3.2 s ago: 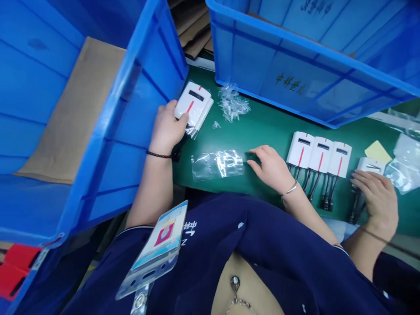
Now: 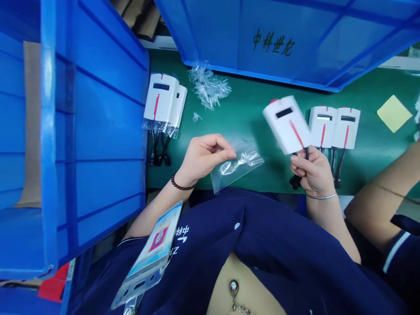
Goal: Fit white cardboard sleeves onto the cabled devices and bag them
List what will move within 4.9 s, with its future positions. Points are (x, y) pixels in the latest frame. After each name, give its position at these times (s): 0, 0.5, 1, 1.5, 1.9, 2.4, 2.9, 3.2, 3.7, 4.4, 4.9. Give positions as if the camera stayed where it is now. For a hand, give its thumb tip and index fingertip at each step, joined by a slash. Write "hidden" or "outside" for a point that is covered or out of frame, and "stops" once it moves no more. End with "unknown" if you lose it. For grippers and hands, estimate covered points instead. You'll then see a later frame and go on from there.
white cabled device with red stripe: (287, 125) (311, 76) (277, 147) (272, 155) (269, 154) (268, 162) (269, 168) (268, 172) (266, 173) stops
clear plastic bag: (237, 164) (238, 150) (229, 150) (214, 154) (223, 164) (221, 174) (218, 177) (219, 180) (220, 176) (226, 174) (226, 177)
left hand: (242, 155)/(231, 157) (232, 153)/(231, 155) (229, 149)/(221, 151) (226, 143)/(216, 145) (234, 161)/(228, 154) (234, 166)/(234, 157) (239, 174)/(239, 163) (238, 177)/(239, 165) (234, 159)/(233, 163) (239, 174)/(239, 155) (235, 164)/(234, 165)
right hand: (287, 158)/(296, 157) (286, 136)/(273, 146) (283, 180)/(299, 180) (280, 181)/(303, 182) (278, 181)/(302, 180) (279, 184)/(303, 182) (279, 189)/(308, 188) (279, 191)/(307, 192) (277, 193)/(305, 188) stops

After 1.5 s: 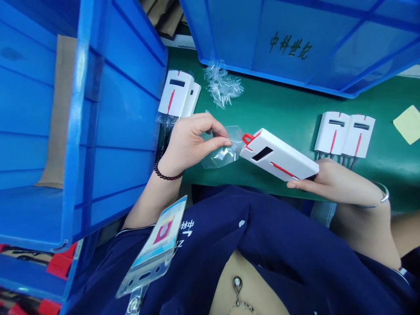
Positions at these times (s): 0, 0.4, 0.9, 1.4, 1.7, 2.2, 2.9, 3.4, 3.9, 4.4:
white cabled device with red stripe: (279, 157) (275, 156) (273, 164) (272, 170) (271, 175) (269, 175) (269, 175) (268, 177) (309, 145) outside
clear plastic bag: (223, 151) (230, 161) (228, 170) (224, 173) (225, 177) (227, 173) (232, 171) (232, 174) (233, 157) (271, 131)
left hand: (235, 140)/(225, 142) (242, 159)/(236, 152) (241, 164)/(241, 156) (245, 173)/(245, 162) (243, 176)/(245, 164) (241, 158)/(239, 161) (245, 173)/(246, 153) (242, 162)/(241, 163) (238, 146)/(235, 148) (267, 173)/(258, 169)
right hand: (286, 183)/(309, 186) (284, 182)/(308, 184) (284, 186)/(309, 186) (284, 191)/(313, 193) (284, 193)/(312, 197) (281, 195)/(310, 193) stops

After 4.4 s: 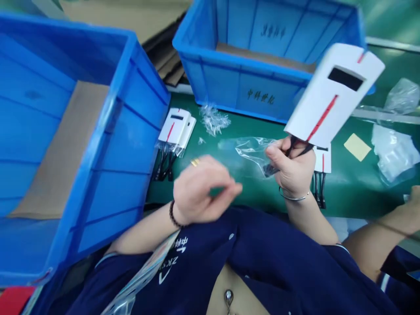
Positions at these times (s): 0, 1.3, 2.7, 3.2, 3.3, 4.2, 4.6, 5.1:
white cabled device with red stripe: (333, 96) (373, 71) (260, 141) (246, 143) (245, 143) (243, 146) (247, 144) (242, 152)
clear plastic bag: (249, 153) (235, 130) (201, 109) (189, 102) (190, 102) (201, 105) (210, 101) (215, 103)
left hand: (248, 183)/(242, 181) (233, 139)/(232, 129) (193, 97)/(191, 100) (188, 91)/(185, 91) (189, 93)/(185, 91) (208, 97)/(202, 103) (230, 112)/(225, 105) (242, 115)/(244, 112)
right hand: (264, 144)/(281, 150) (252, 127)/(265, 131) (247, 174)/(245, 175) (239, 177)/(236, 175) (239, 177)/(236, 175) (239, 178)/(235, 173) (241, 178)/(239, 176) (241, 185)/(242, 186)

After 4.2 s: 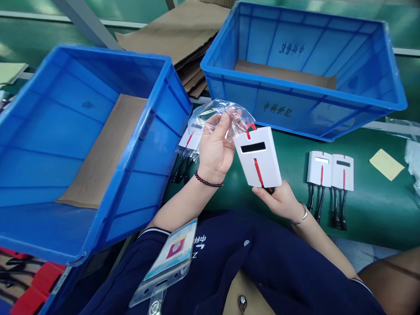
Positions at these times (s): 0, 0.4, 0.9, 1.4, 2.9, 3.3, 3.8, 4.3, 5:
white cabled device with red stripe: (258, 157) (262, 155) (256, 163) (255, 167) (263, 166) (267, 165) (271, 164) (281, 155) (262, 161)
clear plastic bag: (222, 119) (230, 117) (235, 119) (240, 124) (245, 102) (257, 108) (276, 104) (283, 92) (232, 99)
left hand: (229, 112)/(223, 117) (248, 127)/(244, 120) (260, 131)/(262, 127) (264, 137)/(257, 126) (256, 151)/(273, 137) (262, 167)/(289, 146) (267, 192)/(281, 153) (255, 116)/(278, 116) (238, 127)/(279, 119)
right hand: (252, 189)/(248, 183) (254, 190)/(251, 186) (253, 196)/(254, 197) (254, 198)/(255, 200) (258, 195)/(253, 193) (259, 195)/(264, 200) (262, 194)/(265, 198) (266, 186)/(272, 193) (259, 193)/(265, 197)

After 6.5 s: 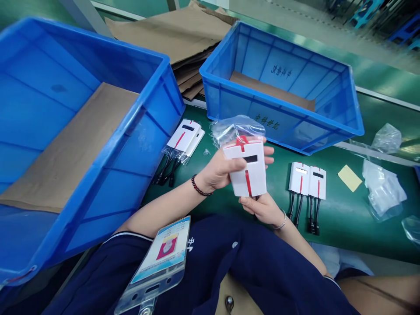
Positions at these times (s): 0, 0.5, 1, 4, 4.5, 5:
white cabled device with red stripe: (247, 168) (252, 161) (251, 160) (221, 165) stops
clear plastic bag: (239, 135) (252, 154) (251, 158) (218, 167) stops
clear plastic bag: hidden hidden hidden (347, 189) (288, 205) (258, 195)
left hand: (250, 165)/(267, 147) (267, 193)/(269, 173) (253, 172)/(251, 165) unknown
right hand: (241, 197)/(247, 206) (242, 190)/(249, 205) (240, 185)/(247, 203) (373, 188)/(358, 189) (305, 182)/(300, 187) (287, 186)/(278, 182)

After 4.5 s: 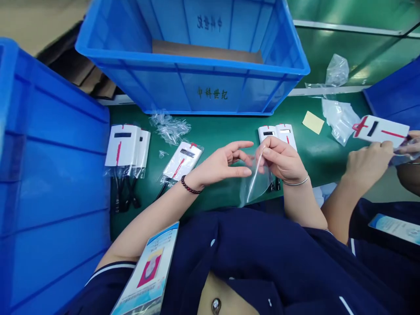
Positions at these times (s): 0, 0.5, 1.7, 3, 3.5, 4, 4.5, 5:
clear plastic bag: (256, 178) (227, 179) (235, 184) (235, 173) (208, 148) (229, 172) (225, 185) (227, 188)
left hand: (254, 176)/(254, 147) (241, 165)/(230, 165) (239, 170)/(234, 173) (234, 174)/(226, 171) (199, 148)/(190, 154) (208, 180)/(207, 168) (229, 172)/(224, 181) (228, 176)/(220, 177)
right hand: (263, 149)/(263, 153) (249, 158)/(244, 156) (239, 165)/(242, 167) (238, 153)/(240, 158) (231, 155)/(233, 160) (243, 153)/(246, 158) (229, 170)/(230, 168) (226, 169)/(237, 178)

